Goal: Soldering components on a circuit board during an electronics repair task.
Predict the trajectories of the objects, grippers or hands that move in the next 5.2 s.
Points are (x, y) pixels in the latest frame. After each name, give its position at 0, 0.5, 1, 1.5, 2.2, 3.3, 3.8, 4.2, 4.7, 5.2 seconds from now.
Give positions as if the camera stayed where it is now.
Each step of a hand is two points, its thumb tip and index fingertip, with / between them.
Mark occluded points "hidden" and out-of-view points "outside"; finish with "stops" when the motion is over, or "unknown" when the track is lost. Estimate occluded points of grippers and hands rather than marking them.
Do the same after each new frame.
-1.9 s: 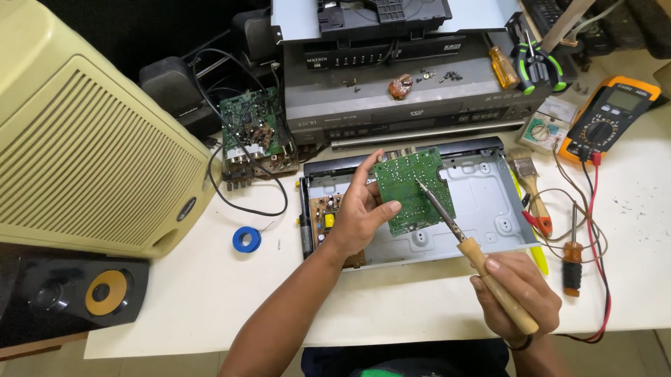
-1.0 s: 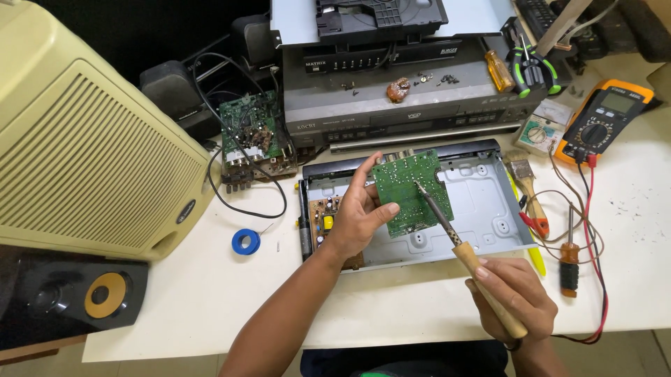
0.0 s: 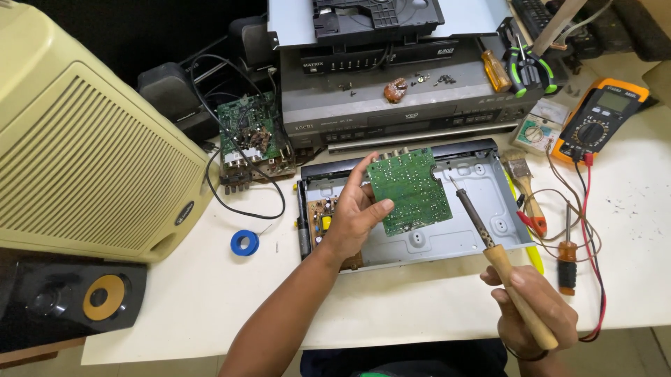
green circuit board with RCA jacks: (409, 191) (404, 186) (401, 184) (400, 179) stops
wooden-handled soldering iron: (499, 259) (500, 270) (487, 272) (476, 264) (470, 262) (463, 266) stops
left hand: (390, 203)/(375, 155) (381, 193)/(372, 154) (378, 191)/(366, 151) (379, 190)/(361, 149) stops
right hand: (498, 293)/(515, 279) (517, 314)/(519, 286) (497, 311)/(507, 285) (481, 301)/(494, 276) (476, 298)/(489, 277) (470, 300)/(482, 280) stops

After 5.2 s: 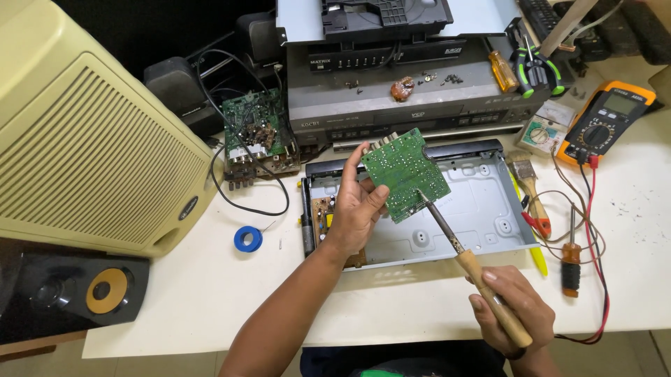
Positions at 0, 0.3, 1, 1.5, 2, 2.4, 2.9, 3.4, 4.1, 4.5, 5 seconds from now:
wooden-handled soldering iron: (471, 264) (478, 267) (473, 267) (472, 267) (474, 267) (472, 269) (469, 267) (469, 269) (470, 270) (470, 269) (498, 275)
right hand: (476, 298)/(489, 278) (483, 302)/(498, 280) (479, 302)/(492, 281) (479, 302)/(492, 281) (480, 303)/(494, 283) (477, 304)/(492, 284) (475, 302)/(489, 283) (475, 302)/(490, 284) (476, 304)/(491, 284) (476, 303)/(490, 284) (505, 309)/(519, 291)

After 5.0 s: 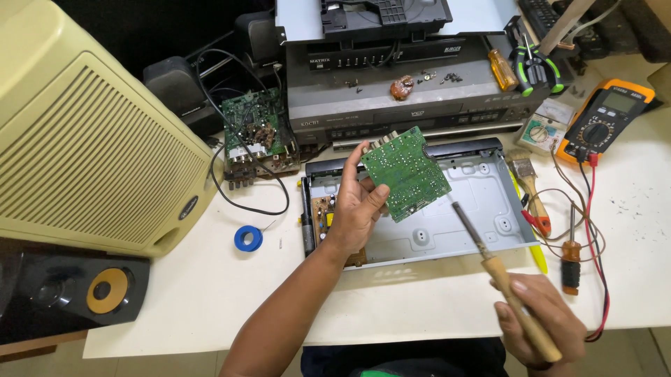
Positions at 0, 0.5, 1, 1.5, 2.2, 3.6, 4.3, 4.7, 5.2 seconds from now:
green circuit board with RCA jacks: (406, 174) (403, 176) (404, 174) (404, 173) (404, 174) (404, 173) (406, 174) (407, 181) (404, 198)
wooden-handled soldering iron: (498, 272) (668, 255) (478, 267) (470, 266) (466, 267) (465, 267) (465, 269) (474, 271) (474, 277)
left hand: (386, 186)/(362, 144) (386, 188)/(362, 146) (386, 186)/(361, 143) (385, 185)/(362, 144) (384, 185)/(361, 144) (384, 185)/(361, 145) (385, 185)/(362, 145) (386, 186)/(365, 149) (397, 201)/(380, 153)
right hand: (505, 307)/(519, 288) (663, 322)/(654, 291) (486, 302)/(498, 278) (477, 301)/(488, 279) (472, 300)/(485, 281) (471, 301)/(483, 283) (471, 301)/(482, 283) (479, 301)/(492, 283) (480, 306)/(490, 286)

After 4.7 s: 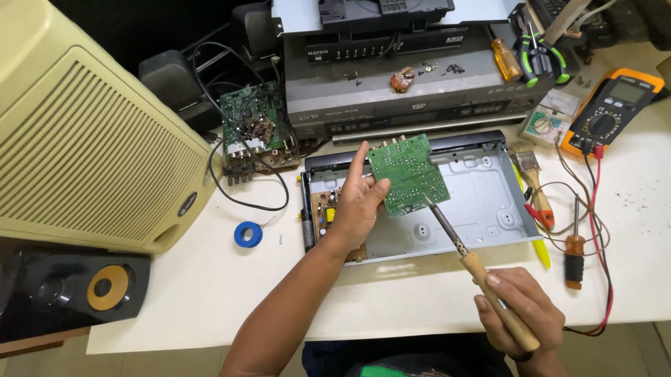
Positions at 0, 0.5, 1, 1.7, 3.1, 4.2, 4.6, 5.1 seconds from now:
green circuit board with RCA jacks: (408, 175) (404, 192) (408, 195) stops
left hand: (386, 180)/(364, 143) (397, 195)/(380, 147) (406, 207)/(377, 160) (311, 202)/(294, 187) (405, 215)/(397, 211) (401, 213)/(397, 217) (405, 213)/(402, 214) (401, 209)/(403, 214)
right hand: (480, 297)/(493, 278) (481, 301)/(492, 281) (477, 300)/(486, 281) (477, 298)/(483, 280) (488, 300)/(494, 282) (476, 299)/(482, 281) stops

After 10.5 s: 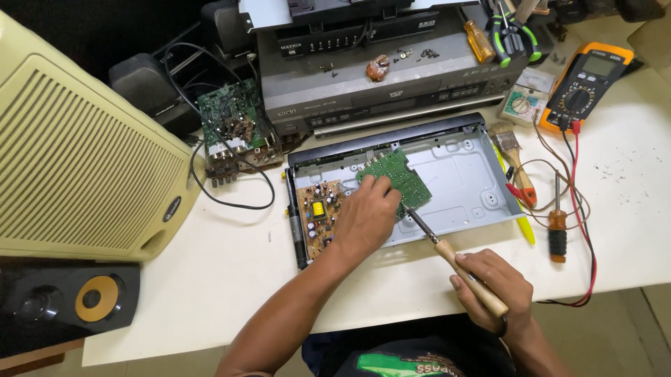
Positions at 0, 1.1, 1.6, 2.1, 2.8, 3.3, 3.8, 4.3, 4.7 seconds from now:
green circuit board with RCA jacks: (394, 185) (394, 185) (394, 185) (394, 185) (394, 185) (396, 187) (396, 183) (386, 164) (371, 154)
wooden-handled soldering iron: (450, 254) (449, 254) (453, 253) (478, 247) (489, 245) (497, 243) (496, 244) (512, 257) (497, 261)
left hand: (388, 195)/(388, 204) (388, 196)/(389, 201) (386, 190)/(385, 195) (263, 220)/(257, 219) (378, 288)/(383, 302) (393, 216)/(377, 197) (394, 201)/(363, 155) (370, 181)/(341, 146) (355, 182)/(322, 145)
right hand: (454, 276)/(459, 258) (455, 276)/(461, 258) (458, 275)/(464, 258) (483, 269)/(489, 251) (493, 269)/(501, 252) (503, 269)/(512, 251) (502, 266)/(511, 249) (517, 291)/(533, 269) (505, 297)/(520, 276)

